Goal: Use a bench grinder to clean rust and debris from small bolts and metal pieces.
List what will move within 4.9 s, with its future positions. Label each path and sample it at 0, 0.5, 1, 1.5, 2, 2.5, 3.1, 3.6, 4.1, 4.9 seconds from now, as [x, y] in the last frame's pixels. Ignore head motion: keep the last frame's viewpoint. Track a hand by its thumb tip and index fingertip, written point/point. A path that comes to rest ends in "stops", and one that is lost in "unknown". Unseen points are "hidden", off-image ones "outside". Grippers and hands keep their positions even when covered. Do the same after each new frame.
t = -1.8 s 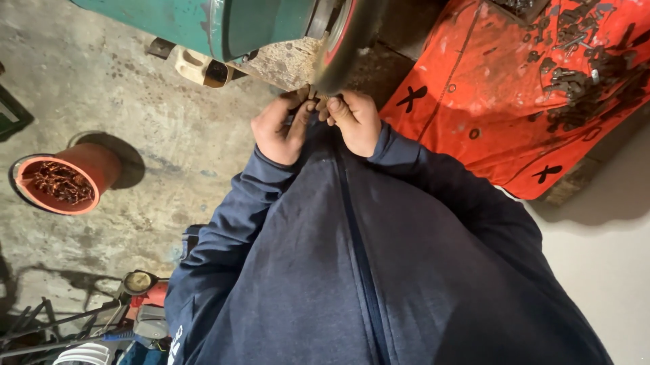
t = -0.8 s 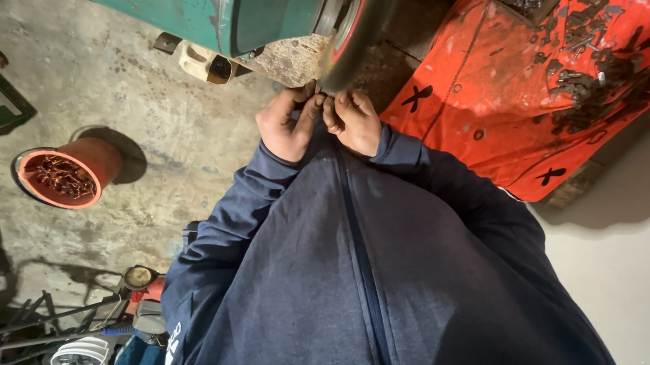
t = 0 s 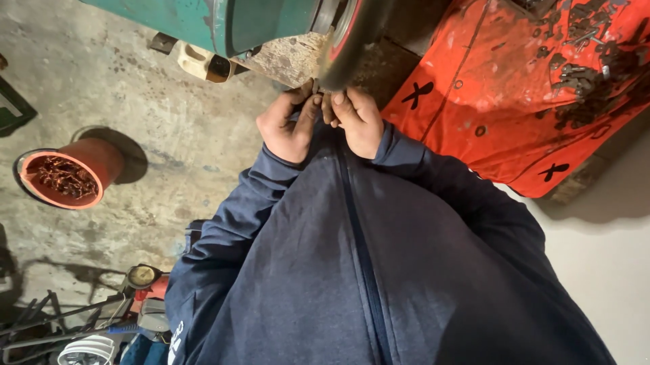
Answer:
right hand: [337, 92]/[324, 101] [341, 94]/[338, 107] [342, 91]/[335, 100] [339, 94]/[327, 99] [345, 91]/[327, 94] [345, 88]/[332, 97] [347, 86]/[339, 109] [339, 94]/[332, 117] [343, 92]/[332, 95] [344, 88]/[331, 98]

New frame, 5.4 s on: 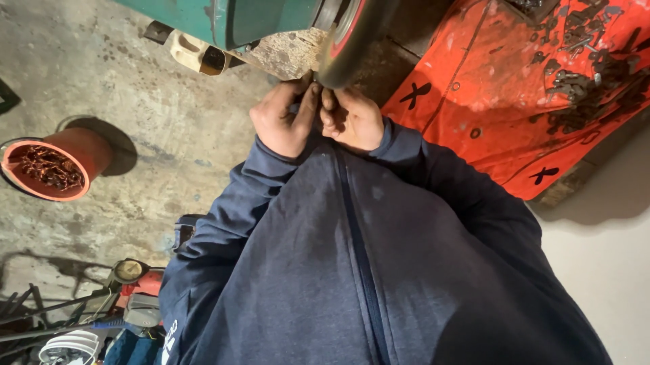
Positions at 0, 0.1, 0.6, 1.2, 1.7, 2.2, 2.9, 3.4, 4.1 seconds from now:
left hand: [312, 88]/[307, 83] [306, 90]/[301, 86] [309, 98]/[306, 82] [315, 91]/[310, 87] [309, 90]/[303, 86] [315, 102]/[308, 86] [312, 91]/[305, 85] [309, 96]/[304, 83] [315, 93]/[309, 73]

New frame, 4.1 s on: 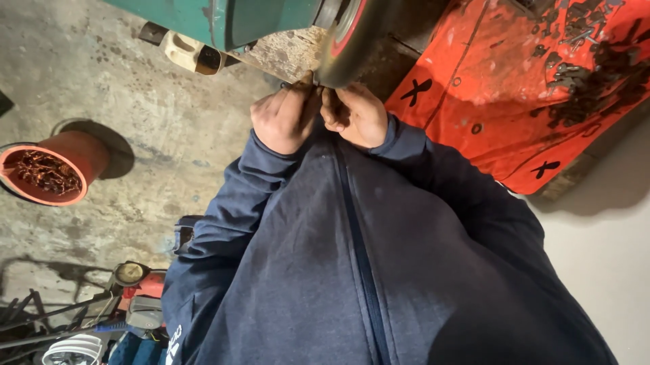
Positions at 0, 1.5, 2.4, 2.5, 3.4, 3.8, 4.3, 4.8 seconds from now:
short hex-head steel bolt: [320, 82] [317, 80] [322, 87] [320, 93] [322, 93] [326, 97] [331, 93] [334, 93]
left hand: [315, 94]/[310, 73] [309, 91]/[304, 87] [310, 92]/[302, 77] [312, 102]/[305, 79] [312, 98]/[307, 92] [323, 108]/[321, 97] [326, 95]/[326, 96] [328, 95]/[325, 95]
right hand: [343, 88]/[330, 92] [338, 89]/[331, 92] [341, 88]/[330, 93] [340, 89]/[328, 98] [344, 96]/[333, 110] [328, 104]/[332, 86] [334, 89]/[337, 88] [338, 88]/[343, 97]

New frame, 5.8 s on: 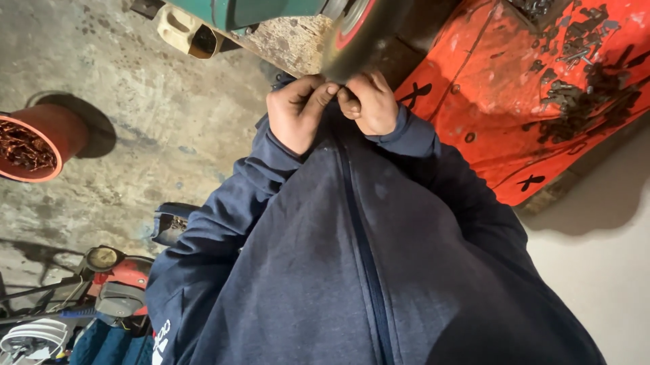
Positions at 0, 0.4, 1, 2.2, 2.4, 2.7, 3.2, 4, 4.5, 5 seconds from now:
short hex-head steel bolt: [337, 85] [339, 89] [333, 85] [339, 82] [339, 85] [338, 82] [340, 81] [337, 81] [339, 83] [343, 126]
left hand: [331, 86]/[330, 89] [333, 91]/[327, 86] [329, 92]/[329, 79] [332, 86]/[339, 83] [333, 90]/[337, 86] [330, 86]/[337, 86] [335, 83]/[338, 91] [331, 86]/[334, 89] [331, 89]/[332, 87] [334, 129]/[332, 113]
right hand: [348, 74]/[340, 82] [354, 75]/[346, 90] [339, 86]/[338, 75] [352, 77]/[348, 96] [353, 80]/[346, 101] [347, 85]/[337, 99] [351, 85]/[342, 98] [348, 86]/[334, 93] [346, 86]/[334, 93] [340, 129]/[338, 124]

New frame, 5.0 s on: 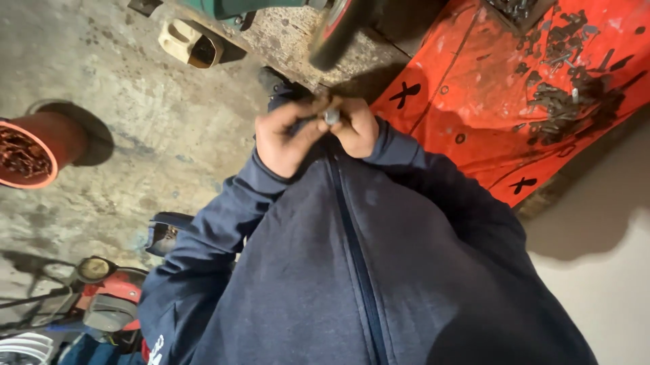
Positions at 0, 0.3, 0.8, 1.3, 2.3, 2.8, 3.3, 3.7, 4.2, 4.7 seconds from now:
coarse-threaded hex-head screw: hidden hidden hidden hidden [559, 117] [388, 130] [331, 94] [323, 73] [324, 69] [339, 70]
left hand: [321, 118]/[320, 102] [325, 121]/[316, 132] [409, 141]/[404, 146] [458, 147]/[458, 140] [510, 143]/[507, 132] [385, 142]/[382, 134] [316, 103]/[316, 103] [306, 79]/[311, 86] [308, 69]/[315, 81] [322, 73]/[327, 85]
right hand: [329, 119]/[327, 117] [397, 87]/[401, 85] [532, 34]/[544, 27] [641, 111]/[644, 110] [559, 122]/[567, 107] [406, 119]/[384, 124] [352, 86]/[343, 96] [345, 69]/[335, 85] [347, 66]/[338, 74] [358, 69]/[353, 78]

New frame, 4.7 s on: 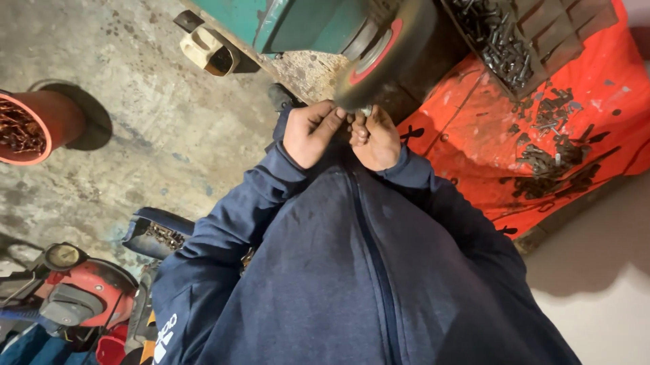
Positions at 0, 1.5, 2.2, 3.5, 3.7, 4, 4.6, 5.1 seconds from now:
coarse-threaded hex-head screw: [354, 111] [343, 112] [336, 107] [348, 113] [354, 112] [348, 114] [341, 108] [348, 111]
left hand: [341, 113]/[343, 123] [330, 109]/[333, 112] [323, 108]/[331, 114] [337, 110]/[335, 113] [341, 112]/[341, 117] [338, 113]/[341, 121] [333, 109]/[335, 113] [337, 114]/[337, 124]
right hand: [370, 111]/[364, 118] [361, 115]/[357, 117] [352, 112]/[350, 113] [369, 105]/[359, 123] [374, 105]/[364, 126] [370, 105]/[361, 123] [365, 108]/[352, 123] [370, 109]/[361, 119]

